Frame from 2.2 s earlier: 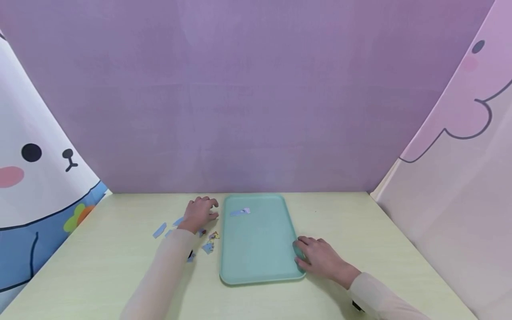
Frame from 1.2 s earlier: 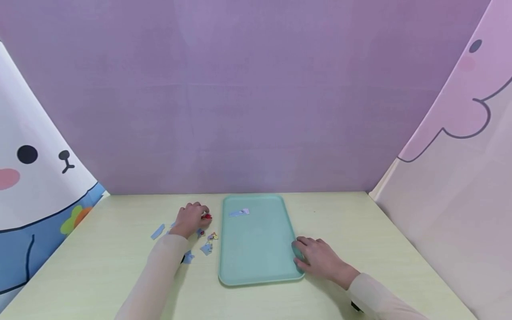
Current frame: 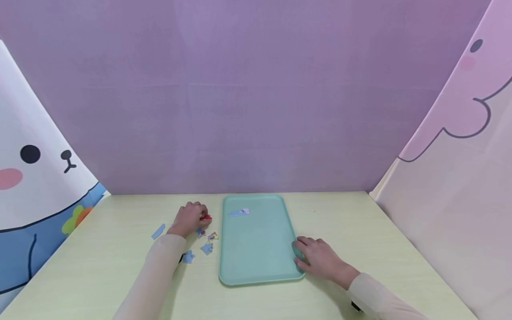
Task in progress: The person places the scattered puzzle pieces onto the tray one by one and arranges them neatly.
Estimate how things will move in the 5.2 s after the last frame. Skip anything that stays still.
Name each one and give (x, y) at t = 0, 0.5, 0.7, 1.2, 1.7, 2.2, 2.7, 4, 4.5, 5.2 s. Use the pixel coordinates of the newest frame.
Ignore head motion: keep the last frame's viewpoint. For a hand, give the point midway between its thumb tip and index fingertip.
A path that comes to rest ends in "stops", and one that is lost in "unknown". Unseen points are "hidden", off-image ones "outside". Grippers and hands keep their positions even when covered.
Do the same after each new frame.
small red puzzle piece: (206, 217) (211, 213) (216, 212) (231, 213) (245, 212) (255, 210) (260, 207) (269, 207) (269, 207) (268, 211)
left hand: (206, 220) (212, 217) (217, 217) (231, 216) (245, 215) (255, 212) (260, 208) (269, 208) (268, 206) (264, 204)

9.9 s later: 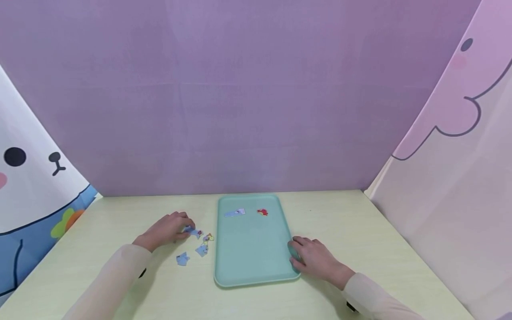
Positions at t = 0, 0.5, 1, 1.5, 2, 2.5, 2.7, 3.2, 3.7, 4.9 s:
blue puzzle piece with magenta spot: (194, 232) (193, 231) (192, 230) (199, 226) (212, 229) (224, 229) (228, 227) (234, 224) stops
left hand: (189, 233) (189, 233) (187, 231) (193, 228) (206, 231) (218, 232) (223, 230) (228, 227) stops

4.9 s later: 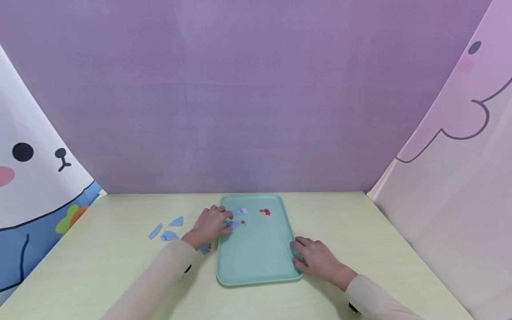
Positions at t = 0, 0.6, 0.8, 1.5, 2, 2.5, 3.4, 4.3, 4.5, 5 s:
blue puzzle piece with yellow figure: (206, 248) (206, 248) (206, 248) (206, 248) (206, 248) (208, 241) (210, 241) (208, 233) (209, 230) (222, 232)
left hand: (230, 225) (216, 227) (214, 230) (210, 241) (209, 246) (207, 245) (207, 246) (203, 238) (205, 236) (217, 237)

